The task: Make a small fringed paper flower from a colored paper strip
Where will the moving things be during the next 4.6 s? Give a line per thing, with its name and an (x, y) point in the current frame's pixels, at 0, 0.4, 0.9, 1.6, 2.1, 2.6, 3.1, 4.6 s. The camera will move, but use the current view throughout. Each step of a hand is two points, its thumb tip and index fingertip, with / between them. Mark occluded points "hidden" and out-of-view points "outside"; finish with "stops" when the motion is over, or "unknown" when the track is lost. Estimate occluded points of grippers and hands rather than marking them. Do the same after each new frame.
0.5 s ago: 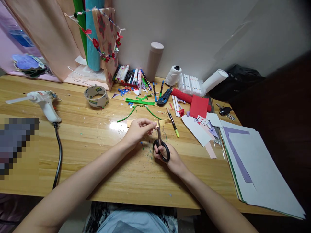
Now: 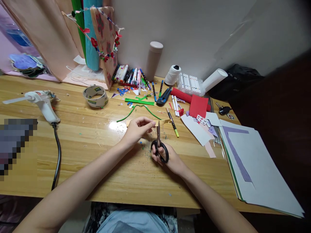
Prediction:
black-handled scissors: (159, 142) (159, 142) (159, 142) (160, 141) (193, 126) (190, 129) stops
small fringed orange paper strip: (157, 124) (157, 125) (157, 125) (155, 128) (158, 130) (162, 128) (166, 132) (165, 131)
left hand: (157, 122)/(154, 126) (159, 124)/(154, 126) (160, 124)/(155, 127) (157, 124)/(153, 129) (155, 130)/(152, 124) (161, 130)/(158, 133) (162, 128)/(161, 134) (167, 137)/(166, 138)
right hand: (159, 147)/(155, 152) (159, 147)/(156, 152) (158, 147)/(156, 152) (156, 144)/(159, 154) (190, 132)/(193, 133) (172, 132)/(170, 127) (171, 135)/(168, 133) (167, 136)/(167, 138)

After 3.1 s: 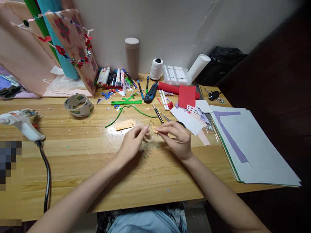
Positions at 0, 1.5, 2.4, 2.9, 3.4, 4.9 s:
left hand: (149, 127)/(151, 133) (155, 135)/(155, 136) (152, 131)/(152, 137) (152, 133)/(151, 139) (154, 136)/(152, 139) (153, 133)/(154, 130)
right hand: (159, 132)/(155, 131) (155, 134)/(156, 135) (156, 137)/(151, 136) (154, 135)/(153, 136) (154, 133)/(154, 133) (155, 133)/(154, 131)

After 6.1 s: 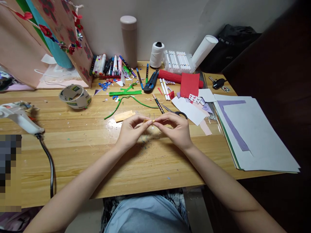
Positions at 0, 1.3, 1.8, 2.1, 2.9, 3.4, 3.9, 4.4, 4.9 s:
left hand: (153, 122)/(152, 123) (152, 125)/(156, 124) (152, 123)/(155, 125) (155, 124)/(158, 127) (154, 124)/(156, 124) (154, 124)/(155, 124) (154, 124)/(155, 123) (153, 124)/(152, 122) (152, 125)/(151, 123)

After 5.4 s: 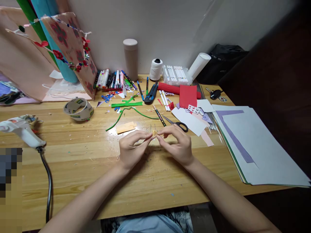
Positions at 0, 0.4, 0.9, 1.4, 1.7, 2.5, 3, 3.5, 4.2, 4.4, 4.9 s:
small fringed orange paper strip: (155, 134) (156, 135) (157, 136) (157, 137) (155, 134) (156, 137) (156, 139) (156, 136) (142, 141) (136, 145) (134, 146)
left hand: (153, 140)/(154, 137) (150, 142)/(154, 141) (154, 143)/(156, 138) (157, 138)/(155, 136) (156, 137)/(154, 136) (157, 138)/(155, 136) (156, 139)/(156, 137) (156, 138)/(157, 137) (141, 138)/(141, 144) (134, 143)/(137, 147) (97, 149)/(105, 146)
right hand: (158, 137)/(158, 135) (159, 141)/(155, 141) (160, 136)/(159, 137) (161, 134)/(160, 133) (159, 137)/(159, 137) (158, 140)/(157, 137) (160, 137)/(157, 135) (158, 139)/(155, 132) (158, 136)/(156, 133) (155, 139)/(152, 137) (143, 141)/(139, 141)

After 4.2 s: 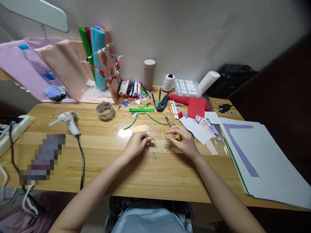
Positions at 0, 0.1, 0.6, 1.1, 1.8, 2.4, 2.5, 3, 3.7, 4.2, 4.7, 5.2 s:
small fringed orange paper strip: (153, 140) (147, 144) (146, 144) (146, 144) (146, 143) (148, 141) (147, 138) (140, 132) (125, 121) (120, 119) stops
white hot glue gun: (71, 122) (71, 122) (71, 122) (106, 131) (173, 148) (164, 136) (163, 132) (156, 124) (150, 126) (143, 135) stops
left hand: (153, 138)/(152, 143) (147, 141)/(148, 145) (120, 141)/(124, 140) (70, 136)/(76, 134) (141, 142)/(142, 144) (147, 139)/(145, 140) (144, 134)/(142, 135) (136, 131)/(136, 130) (123, 122)/(123, 122) (117, 119)/(117, 119) stops
right hand: (167, 138)/(166, 135) (164, 140)/(162, 138) (155, 139)/(152, 140) unknown

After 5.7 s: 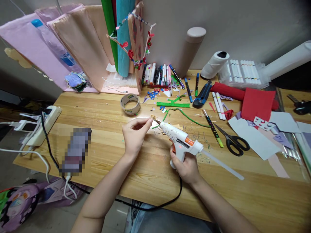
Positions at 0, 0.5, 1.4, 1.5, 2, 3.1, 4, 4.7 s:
small fringed orange paper strip: (153, 117) (152, 117) (98, 133) (103, 128) (183, 135) (190, 145) (191, 146) (190, 148)
white hot glue gun: (181, 139) (180, 137) (99, 117) (99, 116) (98, 113) stops
left hand: (153, 120)/(151, 118) (152, 120)/(150, 118) (94, 138)/(97, 137) (100, 136)/(102, 134) (183, 134)/(177, 135) (192, 142)/(190, 147) (192, 145)/(191, 148) (191, 145)/(190, 149)
right hand: (170, 152)/(169, 154) (170, 151)/(166, 147) (94, 124)/(96, 124) unknown

